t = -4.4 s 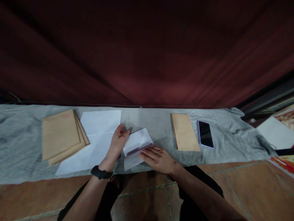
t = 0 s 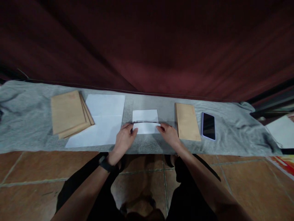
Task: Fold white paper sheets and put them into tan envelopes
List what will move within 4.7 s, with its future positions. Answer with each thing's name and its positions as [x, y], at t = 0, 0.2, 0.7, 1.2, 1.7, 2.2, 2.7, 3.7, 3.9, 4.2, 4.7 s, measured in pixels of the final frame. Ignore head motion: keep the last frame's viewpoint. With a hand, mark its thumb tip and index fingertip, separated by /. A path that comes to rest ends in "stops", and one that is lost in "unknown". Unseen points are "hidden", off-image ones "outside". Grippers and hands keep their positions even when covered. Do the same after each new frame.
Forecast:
left hand: [136, 129]/[135, 131] [136, 127]/[135, 128] [136, 124]/[133, 125] [135, 121]/[133, 123] [135, 118]/[132, 119] [134, 116]/[131, 117] [135, 116]/[132, 117] [137, 115]/[135, 114] [150, 119]/[148, 112] [149, 121]/[146, 112] [142, 122]/[139, 113]
right hand: [158, 127]/[159, 130] [157, 126]/[159, 128] [156, 121]/[159, 124] [156, 119]/[159, 122] [155, 117]/[159, 119] [155, 113]/[158, 115] [149, 116]/[150, 113] [145, 121]/[149, 112] [149, 121]/[149, 113] [148, 121]/[149, 112] [155, 119]/[157, 112]

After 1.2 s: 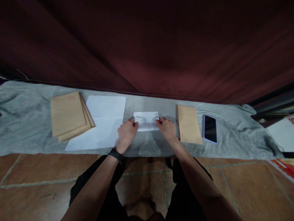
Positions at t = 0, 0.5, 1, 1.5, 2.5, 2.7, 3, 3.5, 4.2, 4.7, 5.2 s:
left hand: [137, 123]/[134, 125] [136, 121]/[133, 121] [135, 118]/[133, 119] [136, 118]/[133, 119] [138, 118]/[136, 116] [151, 122]/[150, 114] [150, 123]/[147, 114] [143, 124]/[140, 115] [143, 124]/[140, 115] [152, 131]/[152, 121] [151, 131]/[153, 122]
right hand: [157, 121]/[160, 124] [157, 119]/[160, 121] [156, 115]/[160, 117] [151, 118]/[151, 114] [147, 123]/[151, 114] [150, 124]/[150, 114] [150, 123]/[150, 114] [157, 121]/[159, 113] [157, 119]/[158, 121] [159, 123]/[159, 126] [149, 124]/[149, 117]

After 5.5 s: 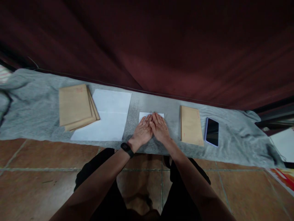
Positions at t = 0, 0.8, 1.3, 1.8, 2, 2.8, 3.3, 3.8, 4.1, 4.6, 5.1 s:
left hand: [152, 128]/[155, 118] [145, 124]/[144, 114] [151, 127]/[152, 117] [151, 128]/[153, 118] [153, 128]/[152, 118] [152, 133]/[151, 122] [166, 141]/[165, 128] [155, 139]/[153, 125] [153, 135]/[152, 123] [153, 126]/[154, 117] [151, 125]/[152, 116]
right hand: [151, 123]/[153, 114] [158, 123]/[162, 114] [156, 123]/[158, 114] [153, 125]/[154, 116] [155, 124]/[156, 115] [161, 121]/[160, 114] [163, 121]/[160, 114] [162, 121]/[160, 114] [157, 125]/[160, 114] [159, 123]/[160, 114] [155, 125]/[156, 116]

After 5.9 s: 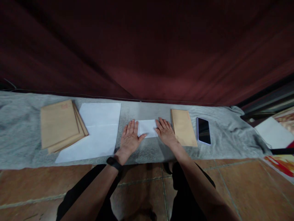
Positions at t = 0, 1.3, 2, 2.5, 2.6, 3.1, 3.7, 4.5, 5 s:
folded white paper sheet: [146, 129] [143, 130] [154, 117] [146, 129] [146, 132] [145, 134] stops
left hand: [145, 134]/[137, 123] [136, 130]/[130, 122] [138, 124]/[137, 120] [135, 131]/[130, 118] [134, 132]/[129, 118] [133, 131]/[130, 117] [135, 132]/[133, 118] [150, 142]/[144, 130] [145, 141]/[140, 129]
right hand: [156, 129]/[156, 121] [150, 133]/[152, 123] [157, 123]/[151, 119] [158, 126]/[158, 125] [158, 127]/[158, 126] [158, 133]/[157, 130] [141, 141]/[141, 130] [146, 140]/[144, 130] [152, 137]/[153, 128]

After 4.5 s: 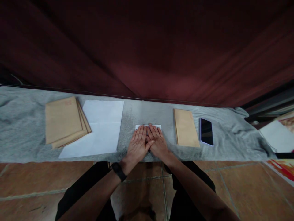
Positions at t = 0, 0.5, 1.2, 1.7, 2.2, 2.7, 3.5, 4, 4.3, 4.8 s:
left hand: [152, 141]/[146, 128] [147, 139]/[142, 128] [145, 142]/[146, 130] [148, 142]/[149, 131] [148, 139]/[149, 129] [146, 139]/[144, 128] [142, 141]/[141, 130] [139, 142]/[137, 130] [149, 146]/[150, 134] [146, 140]/[148, 129]
right hand: [148, 139]/[146, 128] [154, 136]/[156, 127] [148, 139]/[149, 129] [150, 137]/[150, 128] [150, 136]/[151, 127] [155, 136]/[158, 127] [146, 147]/[147, 135] [155, 142]/[156, 132] [154, 141]/[156, 130] [148, 138]/[149, 129]

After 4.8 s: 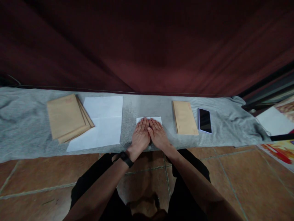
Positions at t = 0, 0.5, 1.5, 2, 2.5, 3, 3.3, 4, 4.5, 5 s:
left hand: [147, 131]/[148, 121] [148, 130]/[148, 120] [143, 131]/[140, 121] [139, 132]/[137, 123] [155, 143]/[154, 130] [151, 143]/[152, 131] [150, 145]/[147, 131] [148, 130]/[148, 120] [146, 130]/[141, 119] [149, 133]/[142, 120]
right hand: [149, 129]/[149, 121] [149, 127]/[151, 119] [157, 128]/[159, 119] [160, 128]/[160, 119] [160, 128]/[161, 119] [150, 140]/[151, 128] [154, 139]/[156, 127] [147, 128]/[148, 119] [150, 128]/[154, 118] [157, 127]/[159, 119]

